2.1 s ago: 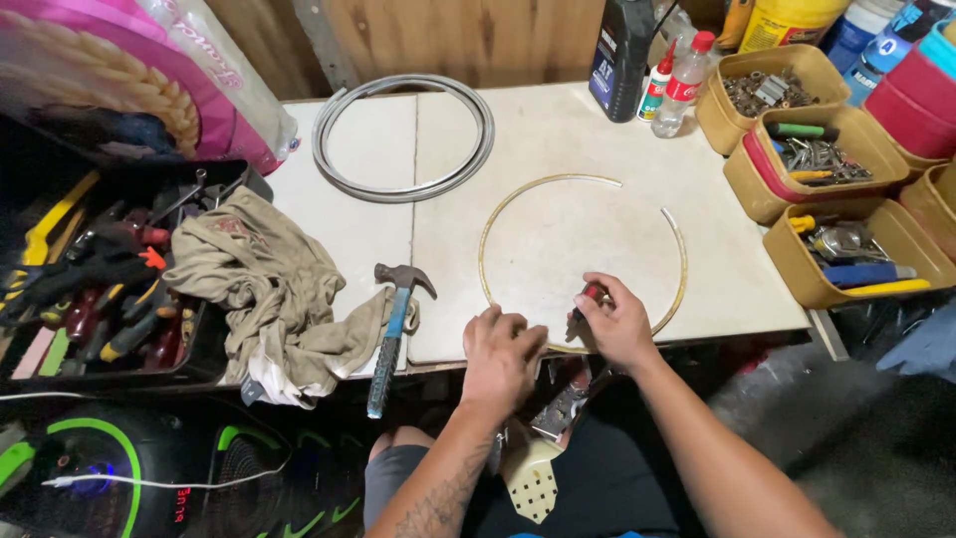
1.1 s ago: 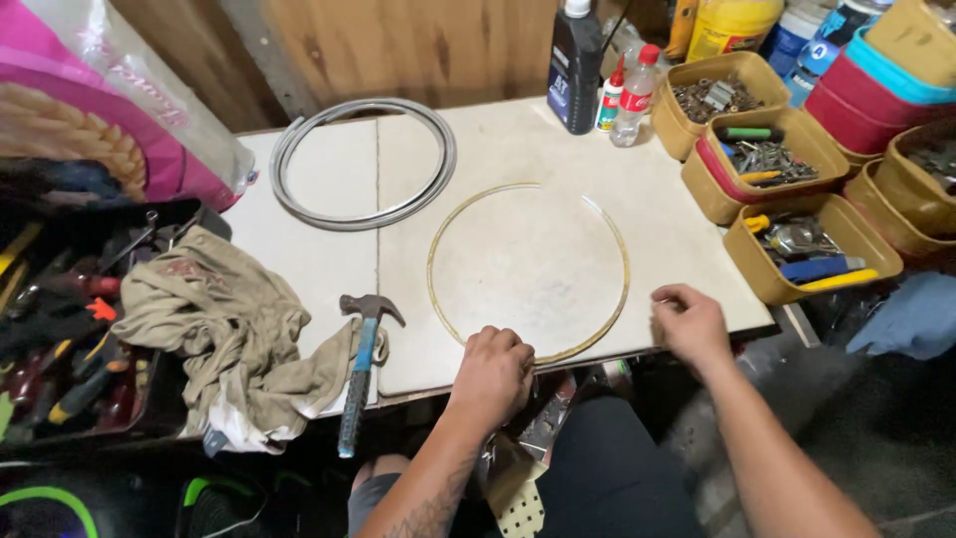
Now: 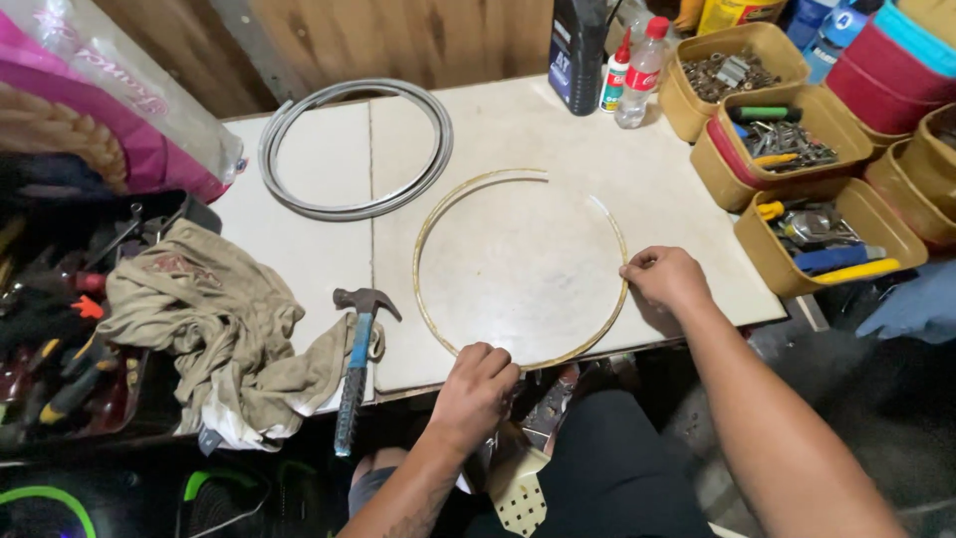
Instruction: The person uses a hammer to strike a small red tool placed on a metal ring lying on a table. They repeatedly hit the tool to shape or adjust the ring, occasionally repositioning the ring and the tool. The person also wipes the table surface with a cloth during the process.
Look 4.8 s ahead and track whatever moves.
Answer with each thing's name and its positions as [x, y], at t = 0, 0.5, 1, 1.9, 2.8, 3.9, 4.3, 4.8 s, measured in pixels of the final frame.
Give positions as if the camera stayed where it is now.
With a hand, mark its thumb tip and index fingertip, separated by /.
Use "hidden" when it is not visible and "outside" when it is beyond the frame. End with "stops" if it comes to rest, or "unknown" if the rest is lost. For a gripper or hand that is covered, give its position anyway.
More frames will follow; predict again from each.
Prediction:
gold open metal ring: [521, 271] [523, 269] [516, 268] [504, 266] [512, 268] [548, 281] [546, 274] [546, 273]
short thin metal strip: hidden hidden hidden hidden hidden [581, 476] [416, 418] hidden
left hand: [506, 378]/[508, 384] [498, 381]/[507, 370] [487, 373]/[485, 373] [481, 363]/[484, 362] [451, 373]/[452, 373] [560, 487]/[541, 493] [457, 470]/[447, 448] [581, 377]/[589, 372]
right hand: [622, 270]/[631, 274] [620, 270]/[634, 276] [508, 370]/[507, 355] [501, 367]/[503, 363] [551, 351]/[550, 347] [643, 242]/[643, 246] stops

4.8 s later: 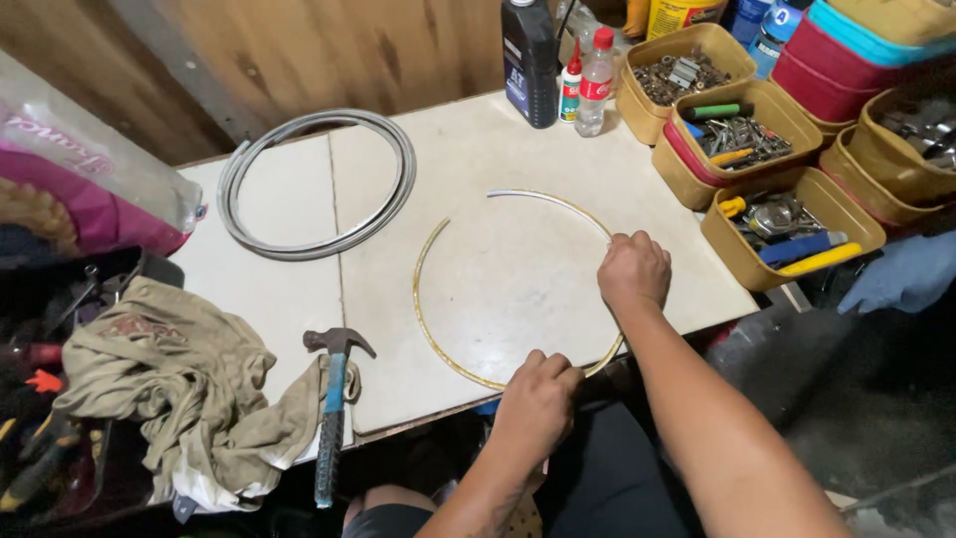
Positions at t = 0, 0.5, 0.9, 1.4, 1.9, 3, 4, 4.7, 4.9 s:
gold open metal ring: [521, 290] [520, 282] [520, 283] [522, 280] [524, 270] stops
small red stubby screwdriver: hidden hidden hidden hidden [635, 260] [569, 342] [566, 354] [571, 346] [557, 348]
left hand: [565, 394]/[572, 388] [557, 393]/[560, 391] [561, 383]/[552, 374] [555, 378]/[545, 377] [533, 385]/[538, 367] [548, 373]/[546, 369] [557, 374]/[546, 373] [554, 374]/[547, 371] [544, 370]/[541, 371]
right hand: [614, 246]/[615, 249] [616, 246]/[615, 249] [612, 244]/[615, 250] [613, 245]/[615, 250] [625, 263]/[629, 238] [565, 351]/[568, 318] [553, 368]/[558, 335] [559, 359]/[565, 327] [544, 362]/[549, 328]

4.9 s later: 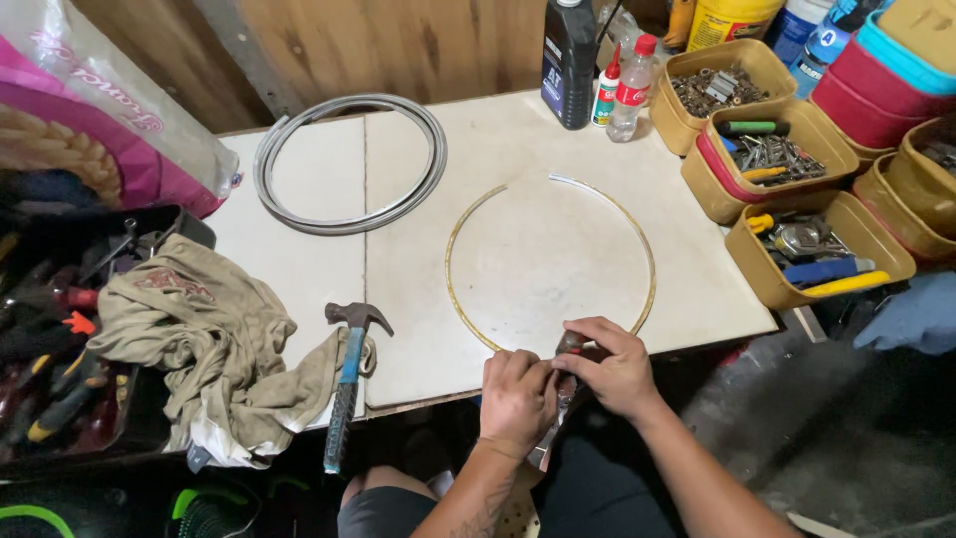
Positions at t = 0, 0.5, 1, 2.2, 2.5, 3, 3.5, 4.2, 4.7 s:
gold open metal ring: [551, 269] [506, 239] stops
blue-handled claw hammer: [350, 374] [350, 374] [357, 375] [477, 302] [468, 308] [363, 359] [354, 366] stops
small red stubby screwdriver: [571, 347] [514, 296] [514, 293] [518, 298] [517, 301] [517, 301] [519, 298] [546, 305] [543, 312]
left hand: [556, 367]/[553, 367] [476, 327]/[469, 318] [368, 384]/[354, 384] [477, 326]/[471, 301] [469, 328]/[465, 302] [373, 375]/[359, 349] [499, 337]/[489, 315] stops
right hand: [556, 359]/[564, 327] [506, 314]/[506, 283] [500, 311]/[506, 288] [504, 324]/[512, 298] [504, 325]/[512, 294] [508, 294]/[509, 297] [508, 289]/[510, 290] [551, 303]/[552, 285] [545, 316]/[549, 293]

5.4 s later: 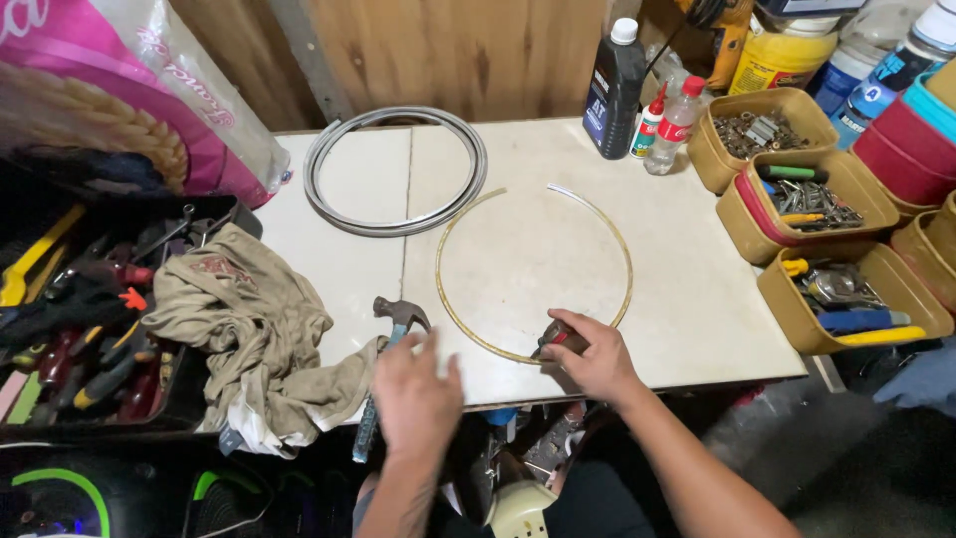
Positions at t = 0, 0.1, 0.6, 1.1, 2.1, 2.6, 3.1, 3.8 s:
blue-handled claw hammer: [388, 368] [390, 367] [457, 345] [510, 357] [355, 360] stops
left hand: [457, 359]/[436, 330] [419, 384]/[388, 352] [459, 376]/[449, 340] [505, 386]/[500, 347] [499, 355]/[491, 338] [500, 354]/[491, 337] [499, 356]/[492, 340] [542, 368]/[526, 370]
right hand: [546, 352]/[550, 317] [542, 352]/[543, 319] [531, 366]/[540, 312] [531, 359]/[541, 310] [541, 334]/[545, 303] [535, 336]/[551, 320] [533, 368]/[531, 363] [565, 368]/[573, 371]

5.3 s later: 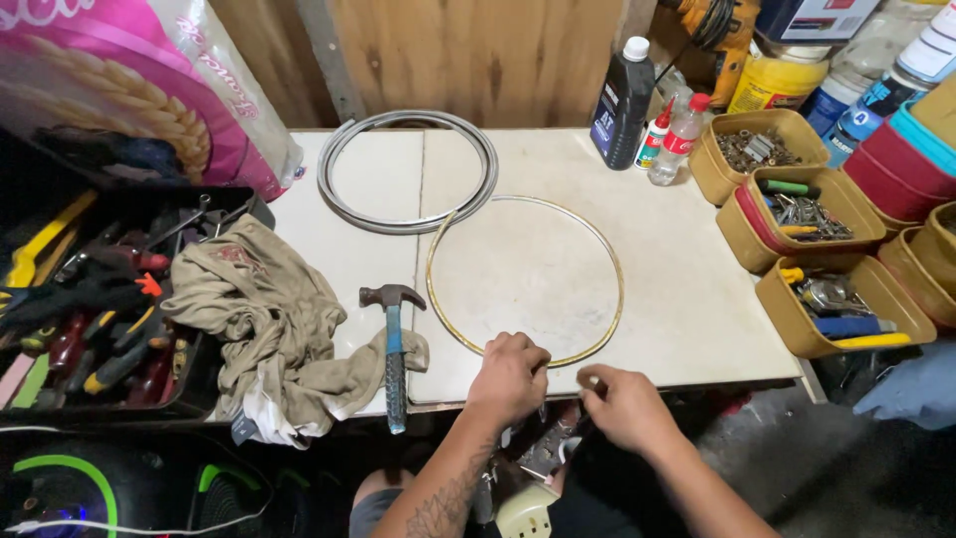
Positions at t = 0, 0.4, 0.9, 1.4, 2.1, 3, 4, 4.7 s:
gold open metal ring: [524, 281] [534, 280] [554, 258] [629, 239] [635, 242] [624, 246] [617, 249] [617, 249]
beige cloth rag: [272, 326] [272, 326] [255, 298] [261, 317] stops
left hand: [541, 370]/[547, 359] [521, 358]/[516, 332] [251, 329]/[256, 323] [534, 318]/[501, 284] [571, 336]/[545, 296] [614, 374]/[586, 325] [350, 494]/[326, 469] [501, 521]/[521, 533]
right hand: [584, 393]/[578, 382] [621, 363]/[602, 334] [637, 315]/[631, 301] [694, 294]/[692, 286] [687, 294]/[690, 286] [651, 308]/[655, 303] [620, 529]/[592, 496] [628, 503]/[635, 494]

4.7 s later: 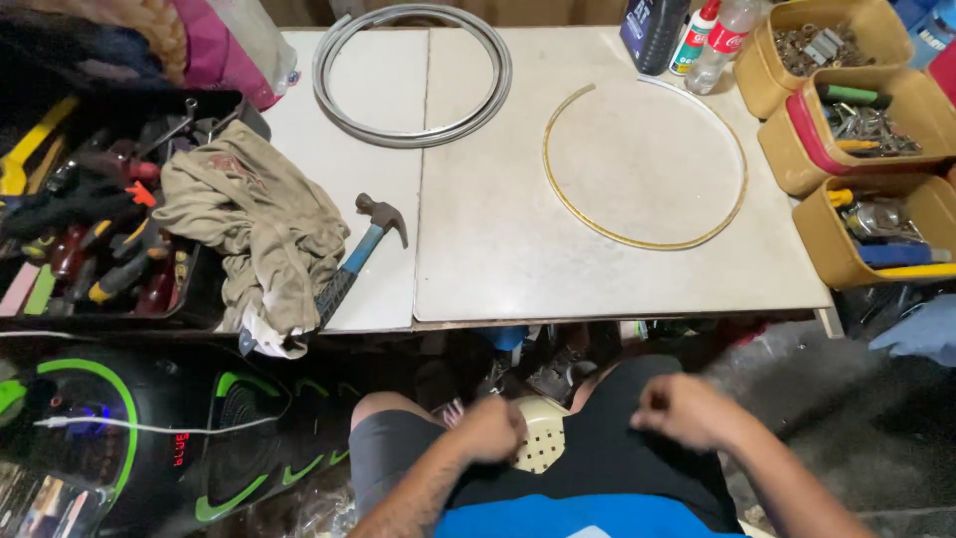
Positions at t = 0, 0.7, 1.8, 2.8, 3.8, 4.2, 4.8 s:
gold open metal ring: [645, 164] [645, 164] [585, 183] [630, 209] [634, 216] [638, 218] [583, 202]
small red stubby screwdriver: hidden hidden [722, 437] hidden hidden hidden [646, 250]
left hand: [506, 434]/[525, 446] [537, 451]/[534, 454] [514, 242]/[506, 214] [502, 272]/[494, 246] [505, 270]/[496, 253] [550, 262]/[557, 251] [575, 298]/[576, 283]
right hand: [632, 423]/[640, 415] [641, 386]/[649, 371] [719, 441]/[722, 417] [583, 290]/[591, 291] [679, 318]/[676, 299] [686, 311]/[675, 306] [630, 268]/[645, 227]

